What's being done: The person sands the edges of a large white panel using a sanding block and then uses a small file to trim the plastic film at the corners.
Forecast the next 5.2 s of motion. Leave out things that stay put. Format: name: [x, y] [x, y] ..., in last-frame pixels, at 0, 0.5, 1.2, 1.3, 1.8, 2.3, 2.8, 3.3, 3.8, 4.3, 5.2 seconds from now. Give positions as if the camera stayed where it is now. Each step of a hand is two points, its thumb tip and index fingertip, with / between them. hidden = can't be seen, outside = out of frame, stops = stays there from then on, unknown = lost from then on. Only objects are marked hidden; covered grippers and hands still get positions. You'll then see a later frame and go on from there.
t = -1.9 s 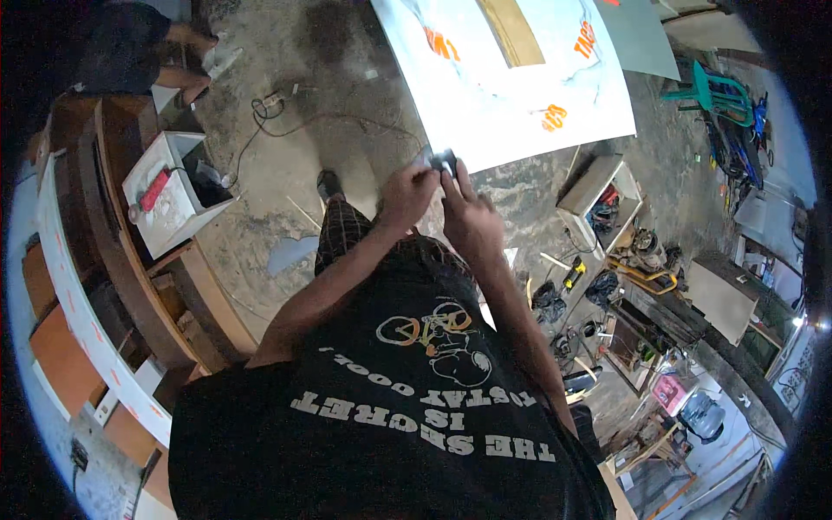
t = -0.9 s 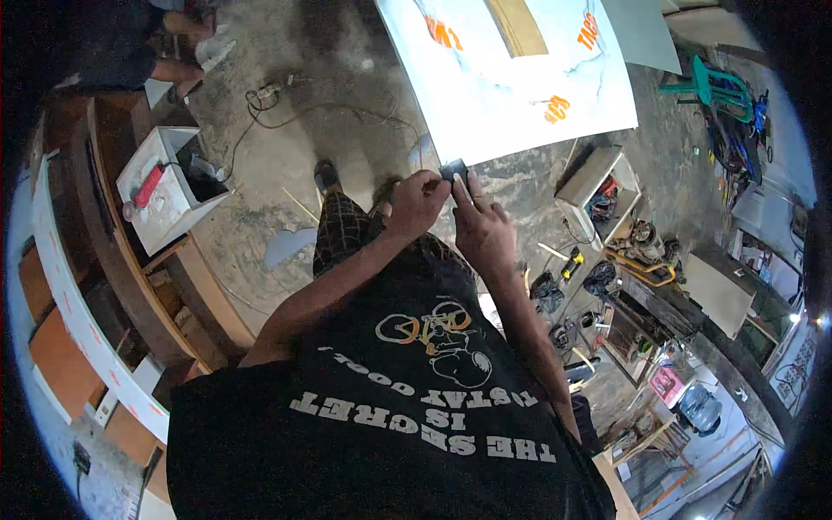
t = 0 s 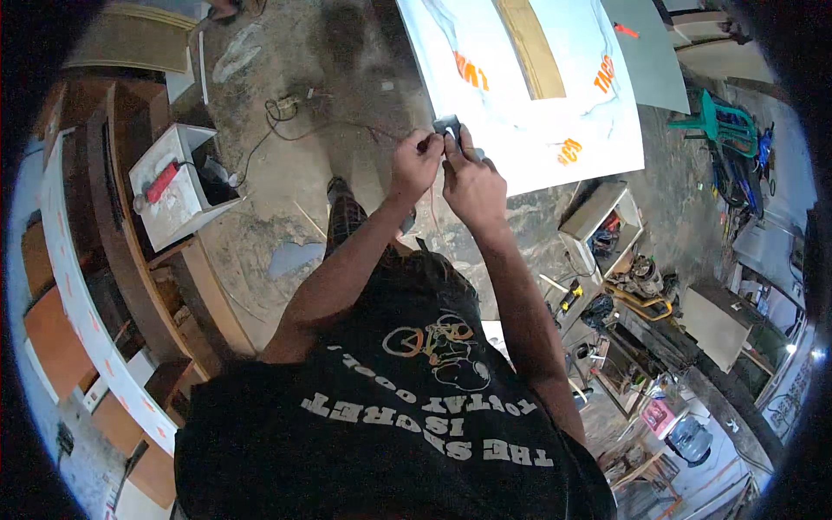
small flat dark sanding block: [447, 129] [441, 110] outside outside [415, 36] [437, 98] [428, 96] [404, 23] [400, 16] outside outside
left hand: [438, 137]/[436, 141] [434, 125]/[431, 131] [393, 5]/[394, 15] outside/[391, 2] outside [424, 91]/[417, 97] outside/[387, 9] outside/[337, 8] [249, 111]/[249, 120] outside outside
right hand: [449, 166]/[449, 137] [445, 149]/[444, 119] [402, 17]/[402, 3] [397, 7]/outside outside [440, 121]/[435, 97] [431, 131]/[428, 100] [408, 54]/[404, 26] [401, 43]/[397, 15] outside outside

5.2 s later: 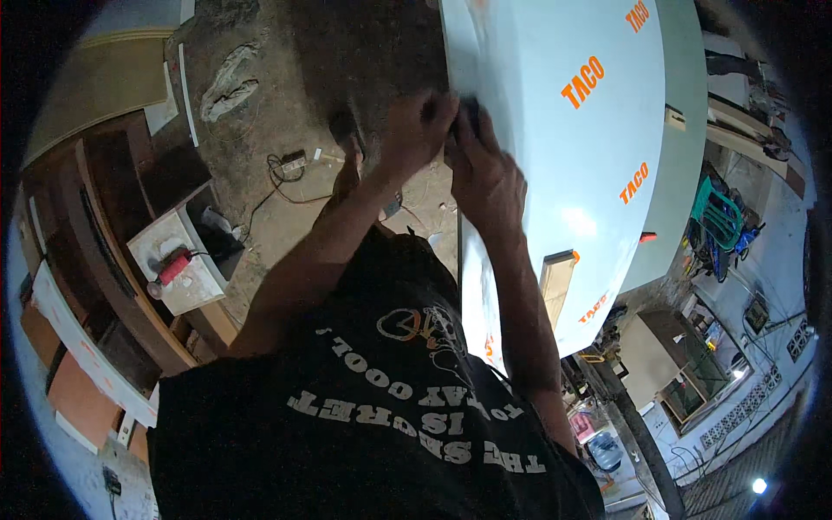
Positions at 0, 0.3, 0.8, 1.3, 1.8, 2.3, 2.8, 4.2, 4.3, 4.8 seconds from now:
small flat dark sanding block: [468, 112] [466, 79] [462, 28] outside outside outside outside hidden hidden hidden
left hand: [455, 102]/[445, 114] [455, 70]/[444, 83] [453, 25]/[438, 37] outside outside outside outside unknown
right hand: [459, 155]/[462, 113] [459, 122]/[461, 77] [450, 74]/[454, 32] [444, 13]/outside [451, 7]/outside outside outside unknown

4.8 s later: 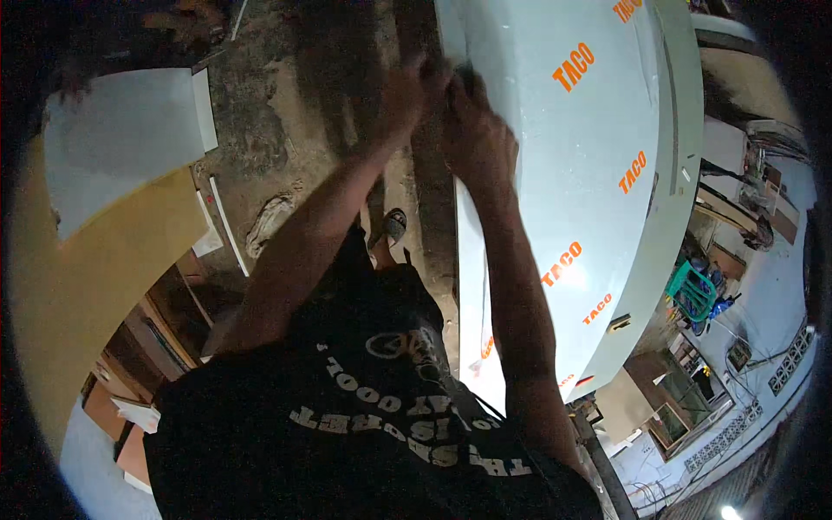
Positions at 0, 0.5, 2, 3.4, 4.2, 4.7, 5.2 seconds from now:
small flat dark sanding block: [462, 78] [465, 57] hidden [470, 91] [454, 47] [456, 50] [458, 26]
left hand: [435, 68]/[437, 77] [455, 46]/[444, 46] unknown
right hand: [452, 117]/[457, 77] [450, 94]/[458, 56] unknown

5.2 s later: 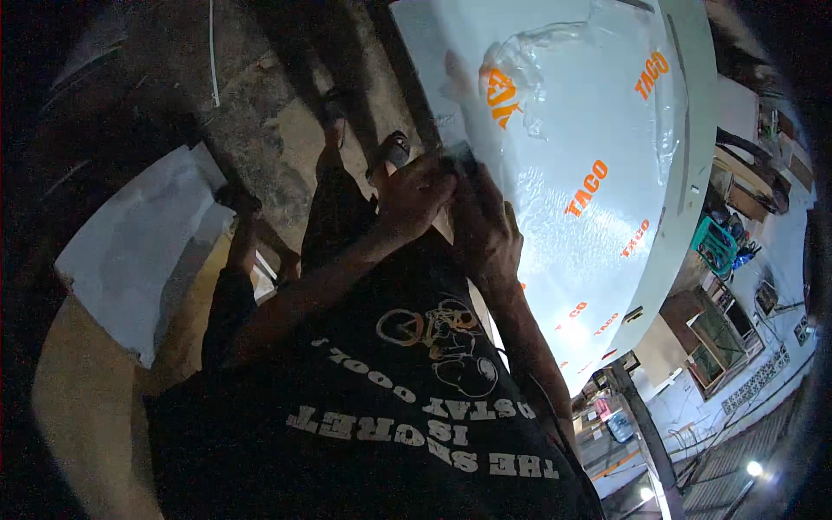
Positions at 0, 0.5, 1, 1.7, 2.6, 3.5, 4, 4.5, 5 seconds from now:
small flat dark sanding block: [458, 157] [462, 195] [447, 140] [437, 102] [423, 77] [411, 40] [501, 315] [386, 318] [395, 348]
left hand: [454, 181]/[455, 168] [452, 205]/[453, 199] [441, 171]/[439, 167] [435, 137]/[427, 126] [417, 87]/[412, 76] [391, 65]/[384, 70] [372, 26]/[382, 17] [387, 69]/[435, 22] [465, 319]/[488, 324]
right hand: [457, 216]/[458, 180] [447, 245]/[462, 206] [442, 202]/[446, 161] [443, 171]/[437, 128] [423, 128]/[419, 87] [399, 88]/[401, 46] [475, 322]/[494, 315] [381, 319]/[391, 315] [391, 350]/[398, 345]

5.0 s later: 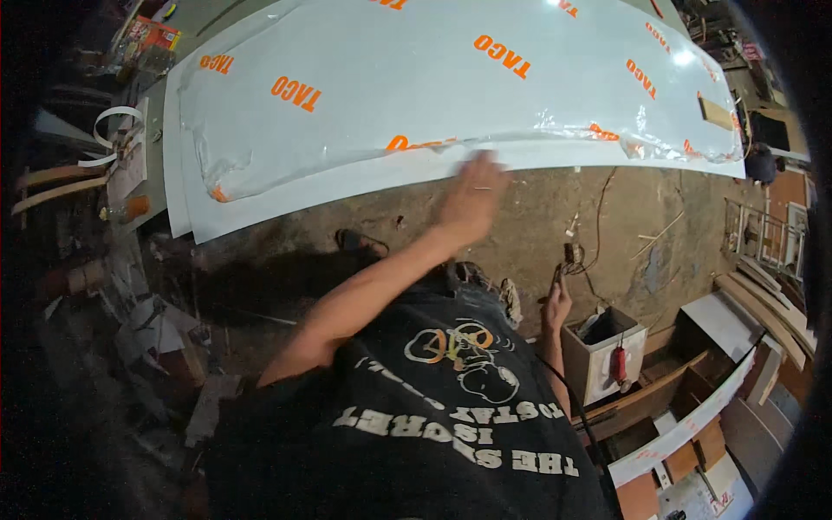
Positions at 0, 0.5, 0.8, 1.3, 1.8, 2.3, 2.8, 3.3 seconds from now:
small flat dark sanding block: [558, 276] [530, 301] [536, 295] [531, 313] [586, 334] [625, 308] [657, 283] [692, 270]
left hand: [484, 197]/[499, 169] [382, 199]/[385, 159] [492, 168]/[516, 145] [627, 155]/[648, 154] [684, 151]/[697, 145] [725, 187]/[726, 179] [720, 181]/[723, 172] [723, 159]/[722, 149]
right hand: [555, 282]/[559, 271] [526, 306]/[529, 301] [533, 299]/[536, 296] [530, 316]/[529, 314] [582, 332]/[583, 333] [579, 311]/[573, 313] [661, 284]/[654, 286] [696, 273]/[690, 273]

